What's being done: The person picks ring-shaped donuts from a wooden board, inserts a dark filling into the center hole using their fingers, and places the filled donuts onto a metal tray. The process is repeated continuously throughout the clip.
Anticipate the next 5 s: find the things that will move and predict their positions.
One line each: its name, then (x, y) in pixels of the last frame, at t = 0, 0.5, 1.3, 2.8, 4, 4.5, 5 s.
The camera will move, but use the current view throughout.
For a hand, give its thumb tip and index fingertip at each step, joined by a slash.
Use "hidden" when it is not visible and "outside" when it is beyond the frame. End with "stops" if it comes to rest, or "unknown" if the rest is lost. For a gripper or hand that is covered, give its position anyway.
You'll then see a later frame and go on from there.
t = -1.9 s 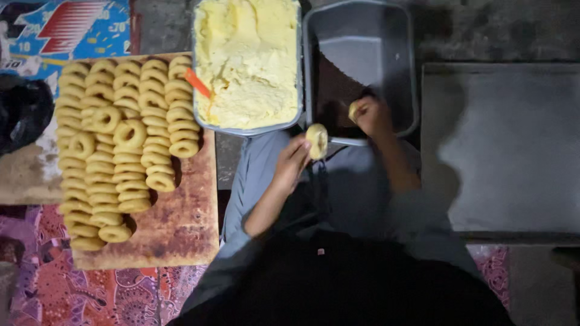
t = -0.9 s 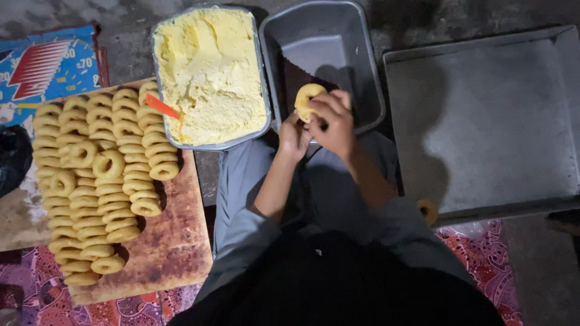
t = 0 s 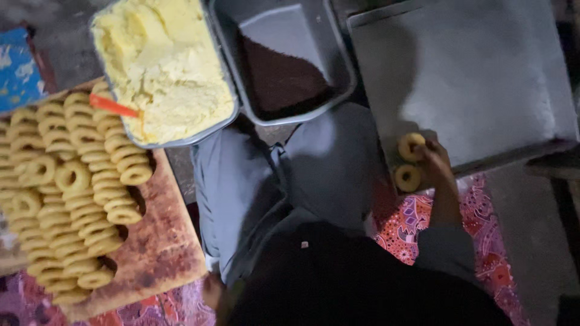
ring-shaped donut: (411, 147) (400, 148) stops
ring-shaped donut: hidden hidden hidden (210, 169) (201, 152) (203, 155) (196, 159)
ring-shaped donut: hidden hidden hidden (223, 154) (180, 112) (187, 157) (187, 100)
left hand: (208, 265)/(209, 265) (227, 275)/(229, 276) (224, 249)/(222, 249) (213, 171)/(205, 171) (182, 160)/(191, 144) (185, 158)/(195, 140) (188, 173)/(190, 152)
right hand: (420, 145)/(418, 138) (410, 163)/(406, 148) (381, 113)/(387, 107) (225, 150)/(221, 144) (197, 126)/(184, 121) (208, 160)/(193, 154) (200, 114)/(189, 108)

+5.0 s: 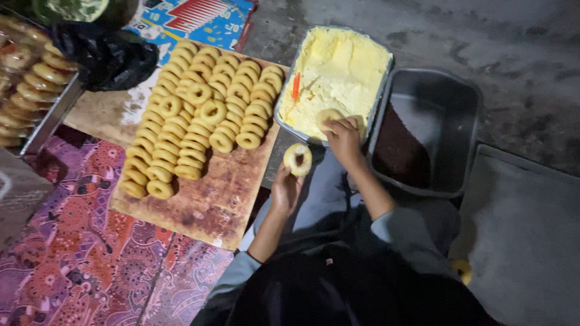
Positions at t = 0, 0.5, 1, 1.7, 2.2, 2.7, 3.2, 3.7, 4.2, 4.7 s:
ring-shaped donut: (297, 159) (316, 171) (335, 176) (377, 153) (375, 152) (409, 159) hidden hidden hidden hidden
ring-shaped donut: (329, 120) (344, 153) (361, 157) (409, 161) (420, 139) (432, 154) (479, 242) (461, 232) stops
ring-shaped donut: hidden hidden hidden hidden hidden hidden hidden (250, 122) (284, 157) (294, 165)
ring-shaped donut: hidden hidden hidden hidden hidden hidden hidden (248, 129) (288, 153) (300, 158)
left hand: (286, 164)/(296, 153) (303, 164)/(318, 160) (324, 173)/(336, 171) (377, 164)/(372, 153) (365, 145)/(376, 147) (374, 149)/(379, 146) (243, 182)/(242, 180) (258, 129)/(233, 123) (284, 165)/(274, 158) (285, 158)/(286, 158)
right hand: (325, 134)/(323, 126) (335, 169)/(336, 160) (347, 173)/(350, 162) (404, 164)/(404, 162) (401, 158)/(406, 148) (427, 163)/(425, 158) (471, 239)/(473, 233) (487, 212)/(483, 212) (333, 177)/(332, 167) (302, 167)/(304, 153)

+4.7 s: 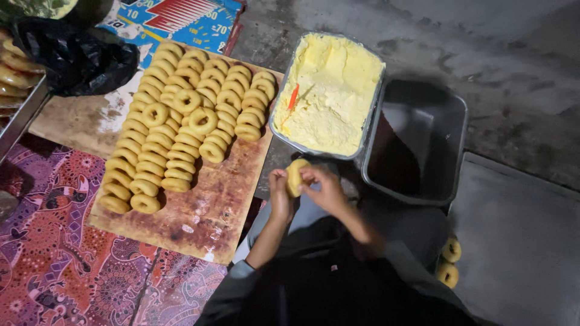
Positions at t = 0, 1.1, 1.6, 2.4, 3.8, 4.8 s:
ring-shaped donut: (293, 180) (297, 168) (295, 163) (329, 177) (382, 165) hidden
ring-shaped donut: (300, 174) (305, 150) (303, 156) (341, 168) (399, 159) (453, 236)
left hand: (284, 174)/(285, 173) (286, 161)/(297, 154) (287, 164)/(296, 156) (320, 177)/(328, 170) (374, 161)/(385, 159) (237, 192)/(236, 192)
right hand: (303, 184)/(305, 170) (304, 165)/(303, 156) (308, 167)/(305, 157) (340, 183)/(341, 173) (410, 168)/(421, 161) (458, 231)/(460, 228)

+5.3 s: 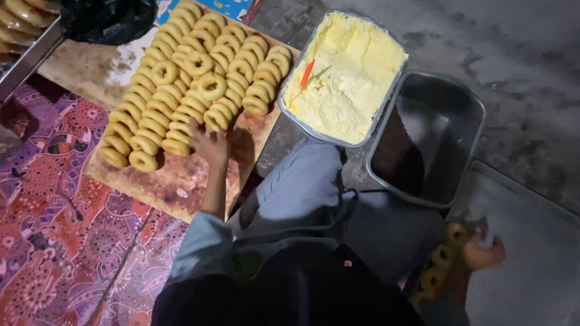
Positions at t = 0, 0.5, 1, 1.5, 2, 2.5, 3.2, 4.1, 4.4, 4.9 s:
ring-shaped donut: (214, 123) (243, 143) (288, 155) (293, 145) (299, 142) (302, 145) (339, 162) (393, 158) (396, 160) hidden
ring-shaped donut: (211, 129) (246, 139) (289, 166) (316, 108) (319, 113) (319, 123) (378, 151) (445, 163) (441, 150) (503, 207)
left hand: (220, 130)/(190, 120) (245, 136)/(210, 145) (285, 152)/(285, 145) (277, 138)/(291, 135) (281, 138)/(297, 134) (287, 140)/(302, 136) (332, 158)/(343, 155) (386, 152)/(392, 154) (391, 151)/(403, 153) (341, 140)/(329, 122)
right hand: (483, 226)/(492, 226) (344, 182)/(348, 169) (300, 178)/(306, 158) (320, 121)/(317, 112) (320, 124)/(318, 114) (319, 140)/(318, 132) (356, 169)/(357, 161) (430, 173)/(433, 170) (433, 157)/(451, 148) (495, 214)/(491, 207)

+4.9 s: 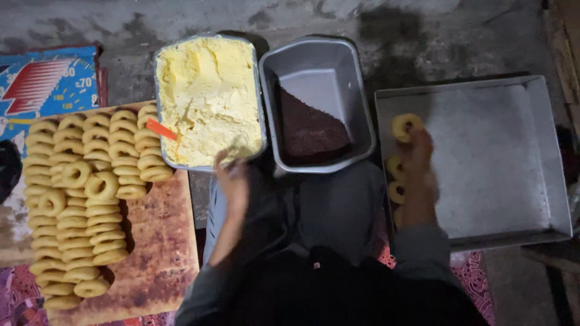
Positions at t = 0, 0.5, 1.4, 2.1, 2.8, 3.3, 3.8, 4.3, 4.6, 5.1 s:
ring-shaped donut: (407, 128) (390, 147) (383, 151) stops
ring-shaped donut: hidden hidden (211, 217) (206, 192) (203, 197) (198, 189) (210, 188) (259, 170) (303, 136) (303, 144)
ring-shaped donut: hidden hidden (225, 204) (208, 151) (187, 189) (196, 193) (210, 151) (312, 139) (332, 147) (329, 136)
left hand: (242, 161)/(223, 153) (149, 271)/(127, 289) (220, 221)/(195, 216) (185, 194)/(200, 182) (186, 195)/(197, 181) (188, 197)/(198, 182) (199, 200)/(208, 187) (248, 180)/(257, 170) (302, 142)/(299, 138) (289, 145)/(301, 141)
right hand: (411, 132)/(406, 126) (393, 137)/(391, 137) (225, 198)/(222, 190) (211, 163)/(204, 156) (200, 200)/(189, 197) (206, 202)/(195, 196) (209, 164)/(202, 158) (314, 142)/(315, 135) (333, 142)/(336, 137) (336, 139)/(336, 131)

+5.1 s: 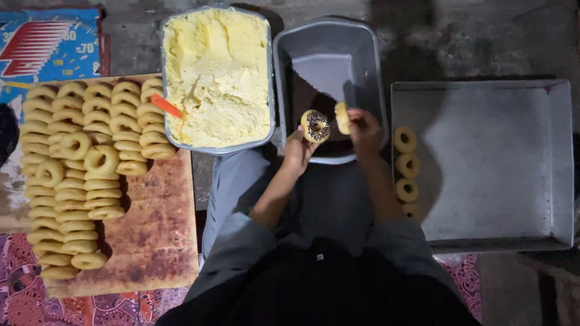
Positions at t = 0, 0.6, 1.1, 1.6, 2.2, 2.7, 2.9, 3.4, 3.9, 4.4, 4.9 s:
ring-shaped donut: (314, 126) (346, 121) hidden hidden hidden hidden hidden hidden hidden hidden hidden
ring-shaped donut: (343, 118) (355, 115) (416, 111) (382, 124) stops
ring-shaped donut: hidden hidden hidden hidden (112, 199) (112, 199) (108, 199) (196, 199) (222, 176) (219, 172) (221, 164)
ring-shaped donut: hidden hidden (109, 218) (109, 218) (109, 218) (109, 218) (99, 217) (187, 200) (214, 181) (209, 137) (209, 139)
left hand: (300, 126)/(312, 123) (309, 127)/(313, 124) (242, 186)/(229, 178) (241, 174)/(229, 172) (279, 195)/(266, 177) (120, 217)/(84, 241) (109, 211)/(70, 219) (176, 211)/(178, 204) (186, 184)/(192, 180) (180, 185)/(195, 174) (191, 182)/(198, 170)
right hand: (350, 121)/(350, 113) (347, 130)/(355, 118) (417, 107)/(419, 107) (392, 110)/(413, 104) (280, 196)/(279, 181) (278, 203)/(276, 194) (274, 206)/(274, 197) (245, 199)/(240, 188) (210, 211)/(199, 193) (204, 158)/(197, 151) (204, 157)/(196, 151)

